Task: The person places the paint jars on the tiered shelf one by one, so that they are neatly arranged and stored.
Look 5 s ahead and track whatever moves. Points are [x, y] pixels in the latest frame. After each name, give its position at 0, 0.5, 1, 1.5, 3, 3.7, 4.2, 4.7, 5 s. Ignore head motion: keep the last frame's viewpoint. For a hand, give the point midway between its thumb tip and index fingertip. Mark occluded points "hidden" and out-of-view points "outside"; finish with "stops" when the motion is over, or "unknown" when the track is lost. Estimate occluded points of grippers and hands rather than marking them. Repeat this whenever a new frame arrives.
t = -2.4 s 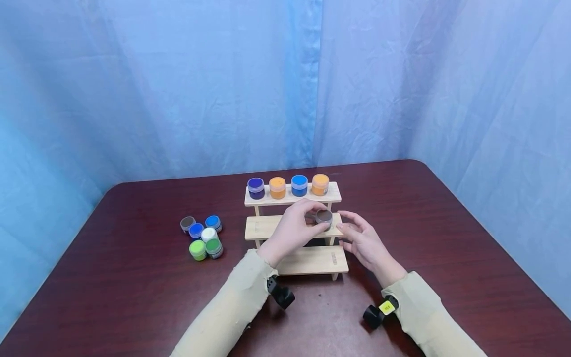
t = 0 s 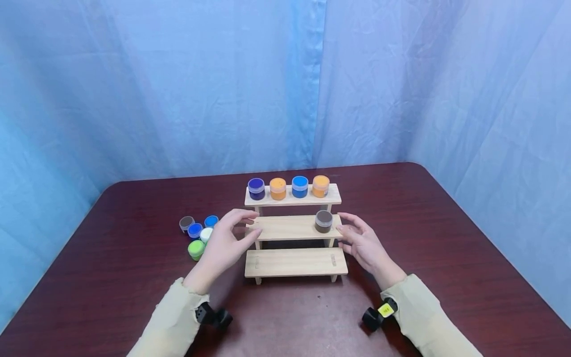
left hand: [265, 221] [240, 223] [217, 225] [207, 234] [207, 243] [207, 244] [206, 247] stops

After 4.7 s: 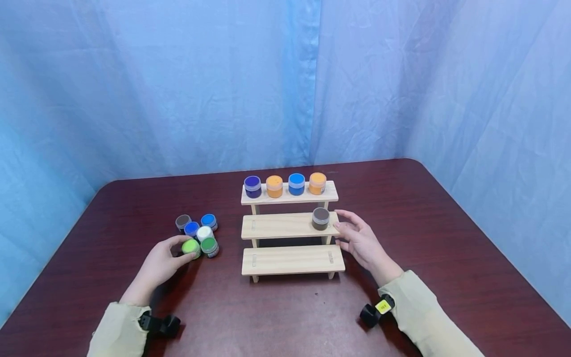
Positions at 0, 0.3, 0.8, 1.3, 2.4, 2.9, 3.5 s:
lime green paint jar: [191, 249] [190, 250] [181, 243] [179, 239] [201, 228] [213, 223] [238, 211]
left hand: [201, 246] [199, 246] [190, 240] [188, 234] [210, 225] [222, 219] [246, 208]

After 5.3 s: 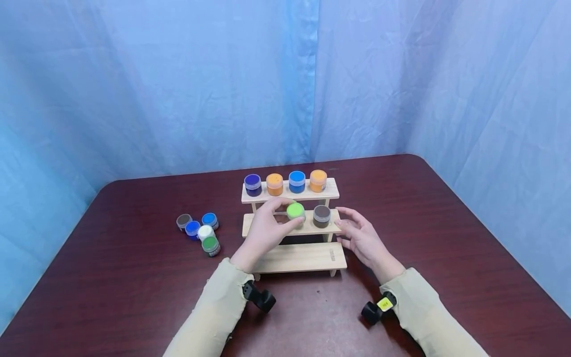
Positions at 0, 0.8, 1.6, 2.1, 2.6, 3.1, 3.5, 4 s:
left hand: [305, 211] [311, 213] [310, 214] [308, 214] [299, 216] [295, 216] [291, 216] [281, 213]

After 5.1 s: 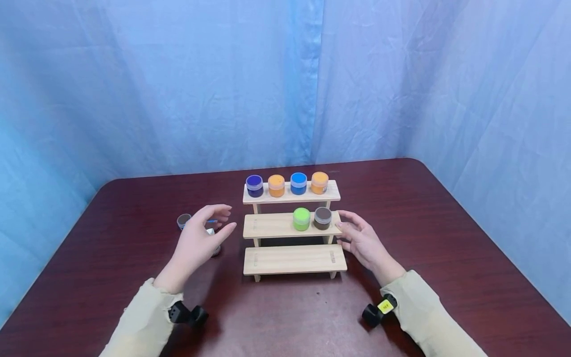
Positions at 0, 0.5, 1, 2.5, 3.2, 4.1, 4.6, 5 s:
left hand: [239, 216] [218, 221] [212, 230] [216, 245] [220, 246] stops

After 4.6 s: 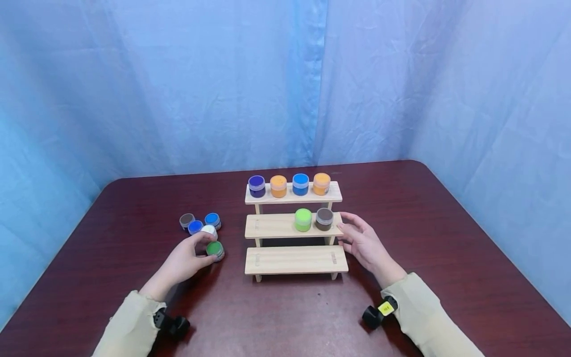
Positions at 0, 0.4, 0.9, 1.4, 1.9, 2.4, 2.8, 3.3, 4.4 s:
dark green paint jar: [215, 251] [216, 251] [215, 249] [216, 240] [216, 232] [217, 229] [221, 223] [228, 217] [256, 208]
left hand: [223, 247] [223, 246] [223, 243] [223, 236] [222, 229] [224, 224] [227, 221] [235, 213] [262, 204]

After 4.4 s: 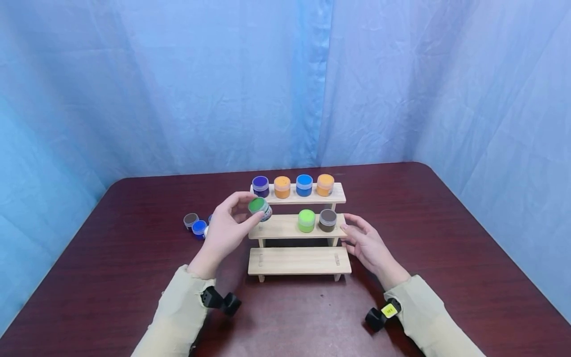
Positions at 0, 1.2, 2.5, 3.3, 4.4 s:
dark green paint jar: [260, 208] [281, 214] [282, 219] stops
left hand: [265, 204] [288, 210] [290, 215] [291, 217] [281, 222]

